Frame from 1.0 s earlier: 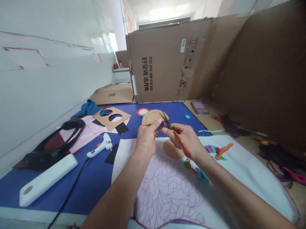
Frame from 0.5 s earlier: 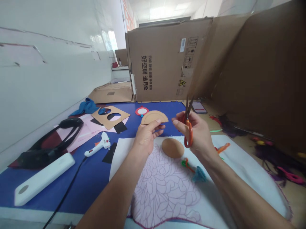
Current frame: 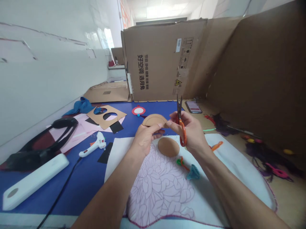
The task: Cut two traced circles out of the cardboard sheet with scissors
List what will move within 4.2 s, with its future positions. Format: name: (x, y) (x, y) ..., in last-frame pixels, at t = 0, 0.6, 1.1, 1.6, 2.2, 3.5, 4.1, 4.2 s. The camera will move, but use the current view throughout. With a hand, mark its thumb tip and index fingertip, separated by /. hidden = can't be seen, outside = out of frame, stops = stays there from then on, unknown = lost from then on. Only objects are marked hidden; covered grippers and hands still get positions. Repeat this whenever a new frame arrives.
orange-handled scissors: (181, 122) (180, 123) (179, 124) (176, 125) (186, 120) stops
creased cardboard circle: (155, 121) (157, 120) (159, 122) (159, 122) (164, 120) (169, 116) stops
left hand: (164, 124)/(163, 123) (163, 125)/(161, 117) (166, 128)/(165, 119) (166, 129)/(165, 121) (161, 123)/(161, 118) (171, 129)/(170, 125) (166, 124)/(165, 125) (165, 124)/(164, 124)
right hand: (165, 123)/(171, 117) (166, 121)/(171, 117) (167, 122)/(171, 116) (166, 124)/(168, 118) (172, 119)/(177, 114) (173, 118)/(178, 116) stops

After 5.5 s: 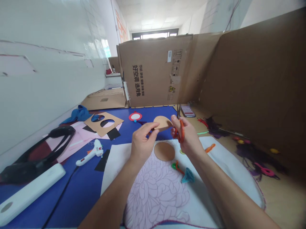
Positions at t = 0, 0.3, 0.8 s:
left hand: (157, 130)/(161, 125) (165, 136)/(161, 118) (157, 127)/(157, 131)
right hand: (170, 116)/(174, 122) (170, 120)/(176, 117) (164, 128)/(169, 121)

